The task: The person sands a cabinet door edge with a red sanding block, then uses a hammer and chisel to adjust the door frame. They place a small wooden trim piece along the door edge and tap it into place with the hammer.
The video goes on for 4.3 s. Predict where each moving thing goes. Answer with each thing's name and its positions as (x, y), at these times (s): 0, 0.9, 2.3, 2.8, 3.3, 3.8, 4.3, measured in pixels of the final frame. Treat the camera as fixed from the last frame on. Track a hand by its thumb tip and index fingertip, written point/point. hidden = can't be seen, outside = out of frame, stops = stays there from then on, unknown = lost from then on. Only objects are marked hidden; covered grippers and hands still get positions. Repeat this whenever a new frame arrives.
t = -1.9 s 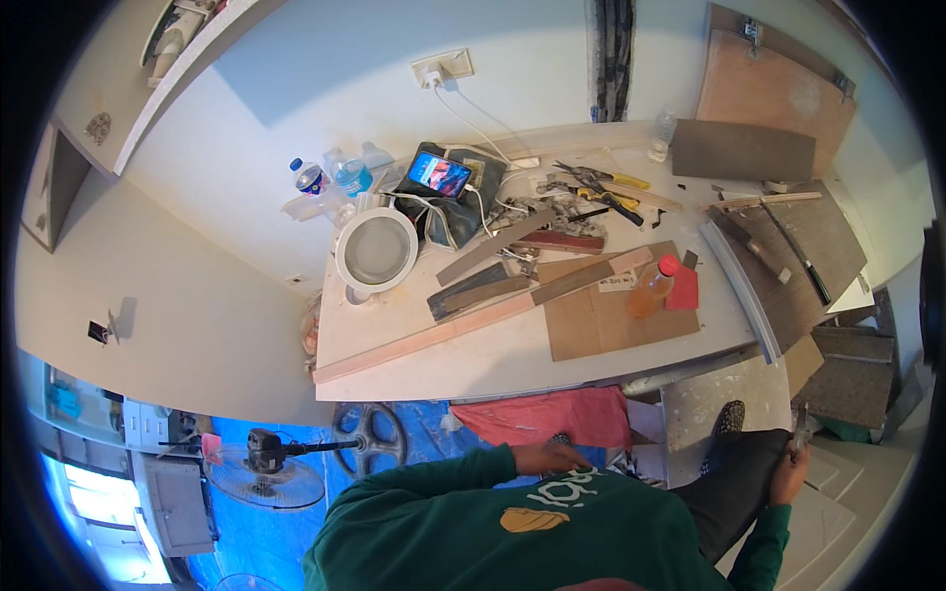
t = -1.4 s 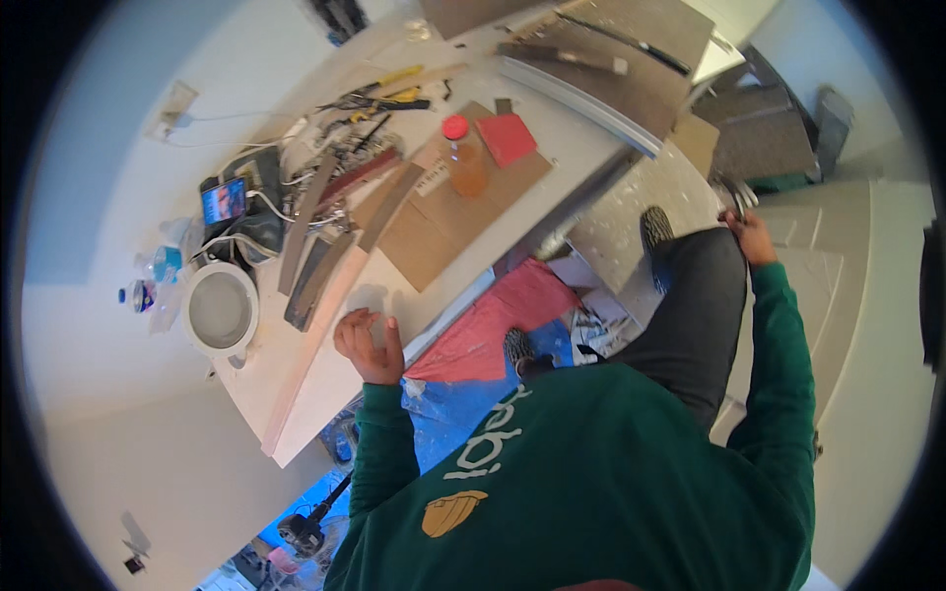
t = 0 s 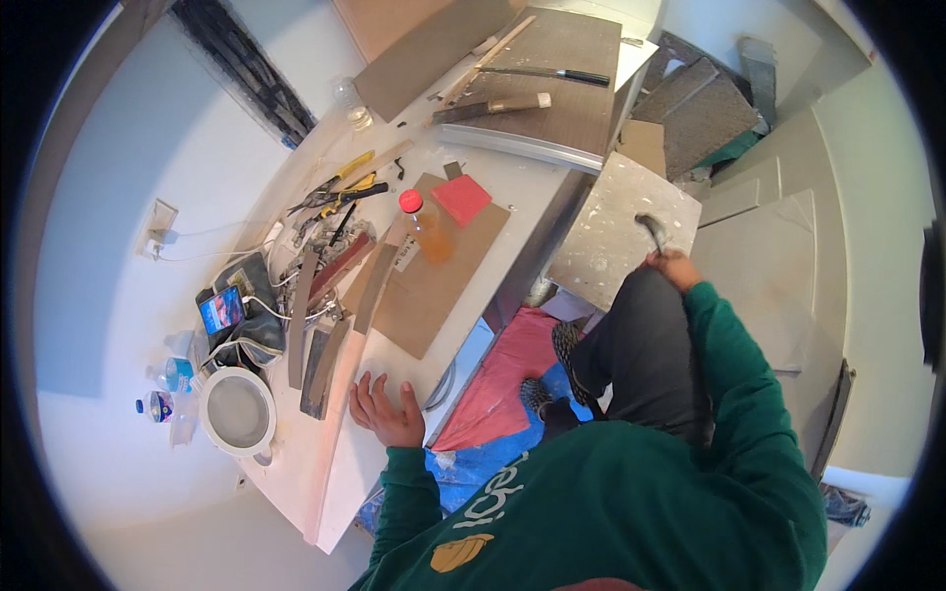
claw hammer with teal grip: (658, 248) (569, 186) (554, 95) (555, 91) (543, 85) (542, 85) (570, 81)
short wood-grain trim strip: (327, 357) (327, 357) (327, 357) (327, 357) (331, 358) (319, 362) (294, 254)
left hand: (406, 387)/(384, 379) (398, 388)/(371, 381) (248, 279)/(241, 278) (258, 381)/(271, 392) (335, 384)/(316, 374) (324, 389)/(306, 382) (325, 297)/(288, 292)
right hand: (649, 257)/(649, 263) (569, 194)/(572, 193) (557, 99)/(551, 93) (543, 66)/(537, 64) (519, 70)/(511, 67) (521, 73)/(511, 70) (468, 87)/(457, 99)

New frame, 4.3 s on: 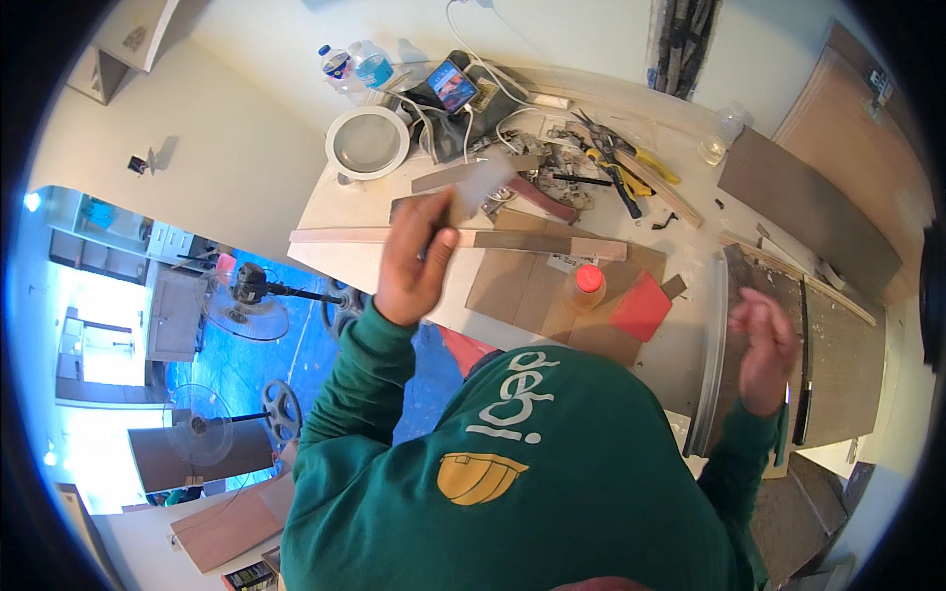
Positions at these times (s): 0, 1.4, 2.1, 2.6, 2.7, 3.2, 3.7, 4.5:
short wood-grain trim strip: (470, 192) (712, 237) (701, 246) (706, 244) (709, 244) (717, 242) (729, 224) (864, 141)
left hand: (455, 232)/(447, 190) (628, 251)/(630, 185) (576, 214)/(595, 213) (594, 225)/(603, 197) (600, 231)/(606, 196) (609, 238)/(616, 199) (618, 220)/(615, 178) (812, 335)/(792, 107)
right hand: (759, 308)/(746, 292) (818, 265)/(784, 243) (772, 294)/(781, 230) (778, 287)/(785, 228) (781, 283)/(791, 224) (787, 278)/(799, 237) (793, 266)/(807, 223) (833, 208)/(890, 201)

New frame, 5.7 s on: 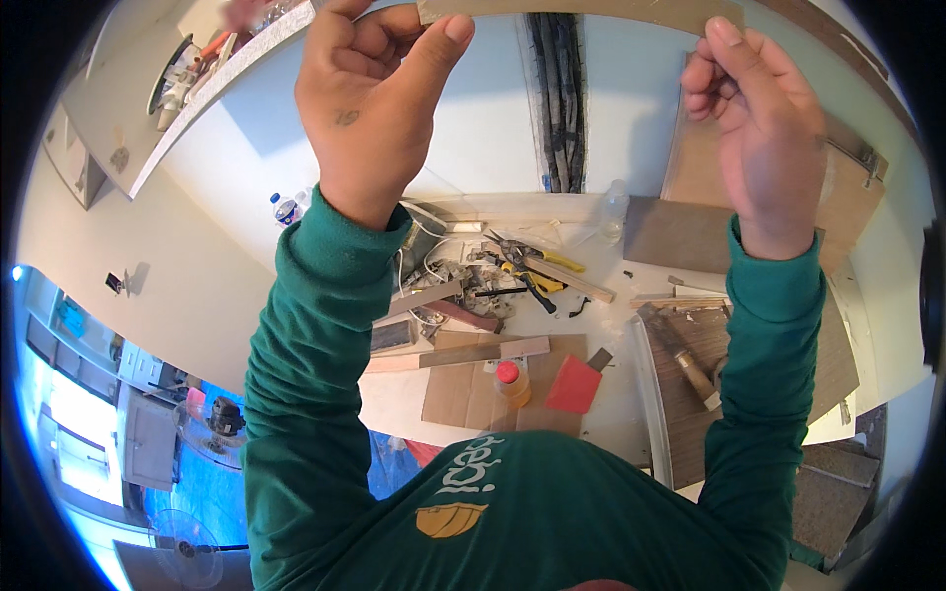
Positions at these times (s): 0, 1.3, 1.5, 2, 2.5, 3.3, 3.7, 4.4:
short wood-grain trim strip: (579, 6) outside outside outside outside outside outside outside
left hand: (453, 15)/outside (410, 24)/outside (409, 25)/outside (404, 20)/outside (413, 24)/outside (496, 5)/(526, 21) outside/(534, 38) outside/(511, 24)
right hand: (726, 33)/(704, 50) (724, 13)/(711, 61) (724, 4)/(712, 53) (711, 3)/(686, 24) outside/(675, 23) (756, 15)/(738, 28) (783, 28)/(772, 45) (794, 25)/(783, 42)

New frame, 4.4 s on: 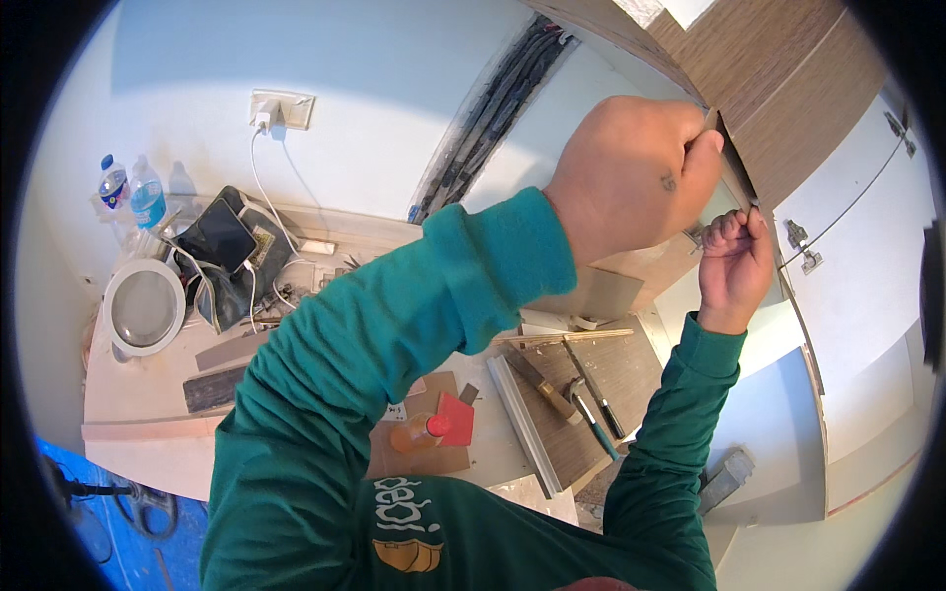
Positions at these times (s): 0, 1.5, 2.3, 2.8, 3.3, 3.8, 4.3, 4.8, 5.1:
short wood-grain trim strip: (735, 170) (754, 135) (754, 144) (750, 151) (737, 161) (737, 172) (735, 178) stops
left hand: (711, 145)/(677, 165) (730, 179)/(700, 198) (729, 181)/(700, 201) (735, 178)/(696, 194) (732, 178)/(695, 196) (736, 173)/(695, 186) (735, 170)/(690, 187) (718, 166)/(690, 188) (715, 163)/(691, 182)

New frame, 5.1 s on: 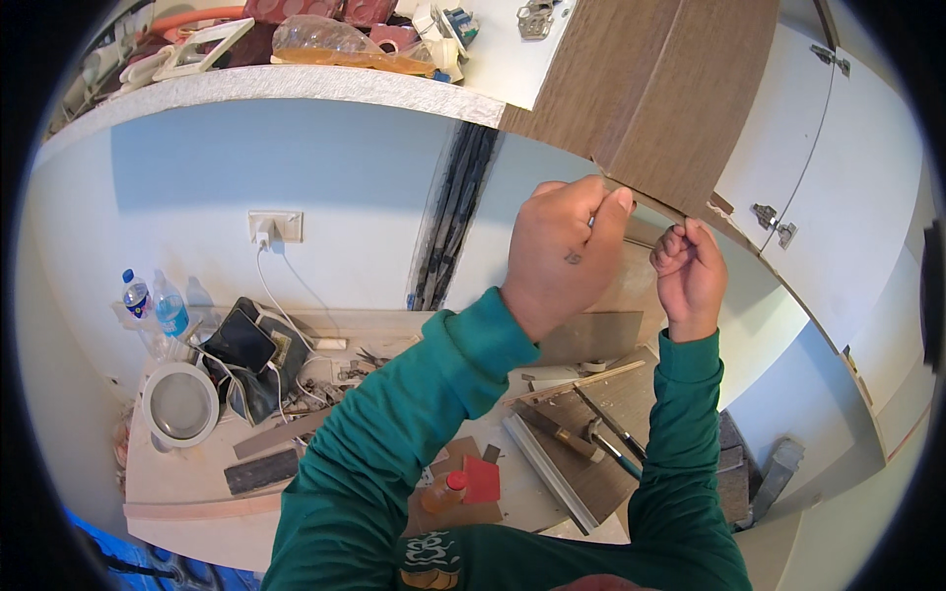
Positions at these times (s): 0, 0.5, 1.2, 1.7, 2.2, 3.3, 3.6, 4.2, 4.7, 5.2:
short wood-grain trim strip: (650, 204) (648, 203) (639, 200) (640, 198) (642, 201) (675, 223) (675, 223) (672, 194) (675, 192) (668, 196)
brown wood-grain cabinet door: (695, 100) (695, 100) (695, 100) (695, 100) (695, 100) (695, 100) (695, 100) (715, 83) (714, 82) (704, 72)
left hand: (619, 197)/(607, 219) (618, 198)/(601, 216) (603, 192)/(593, 192) (605, 183)/(594, 179) (611, 185)/(603, 183) (714, 318)/(724, 286) (669, 195)/(680, 162) (645, 183)/(656, 143) (635, 183)/(659, 145) (622, 180)/(647, 145)
right hand: (694, 222)/(682, 230) (692, 222)/(680, 231) (688, 224)/(670, 230) (687, 218)/(663, 221) (689, 219)/(666, 222) (550, 340)/(525, 353) (542, 318)/(524, 323) (609, 278)/(633, 214) (640, 270)/(643, 192) (654, 259)/(634, 180)

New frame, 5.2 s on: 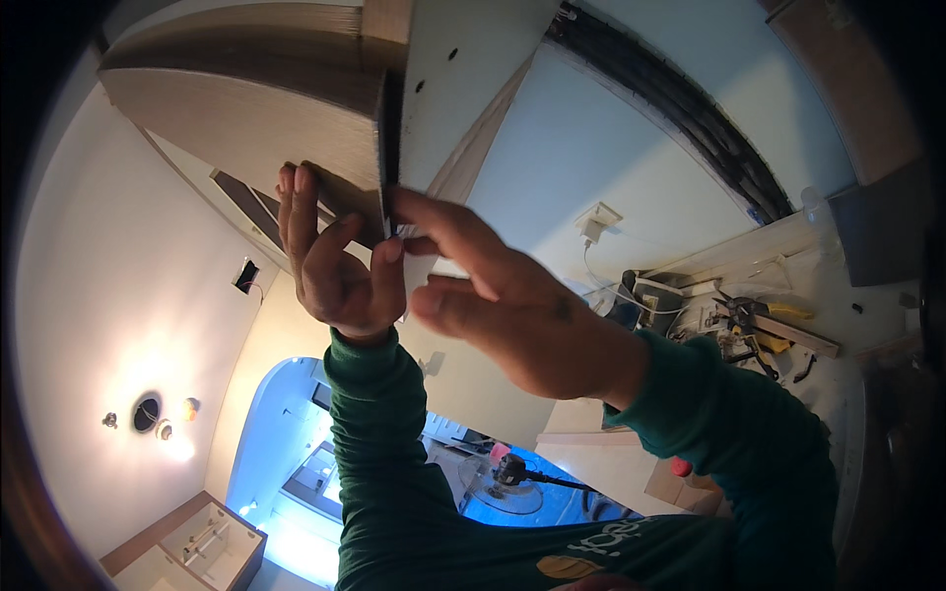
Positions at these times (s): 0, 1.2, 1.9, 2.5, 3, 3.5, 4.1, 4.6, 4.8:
short wood-grain trim strip: (390, 155) (374, 203) (433, 145) hidden hidden (412, 200) (411, 199) (404, 212) (416, 192)
brown wood-grain cabinet door: (251, 126) (229, 150) (267, 142) (359, 98) (394, 162) (383, 153) (331, 178) (345, 208) (376, 188)
left hand: (394, 232)/(350, 215) (414, 185)/(311, 77) (468, 148)/(289, 75) (427, 117)/(280, 77) (408, 192)/(311, 162) (429, 211)/(312, 199) (425, 195)/(305, 199) (416, 209)/(302, 203) (423, 194)/(310, 179)
right hand: (422, 300)/(400, 198) (420, 84)/(406, 118) unknown

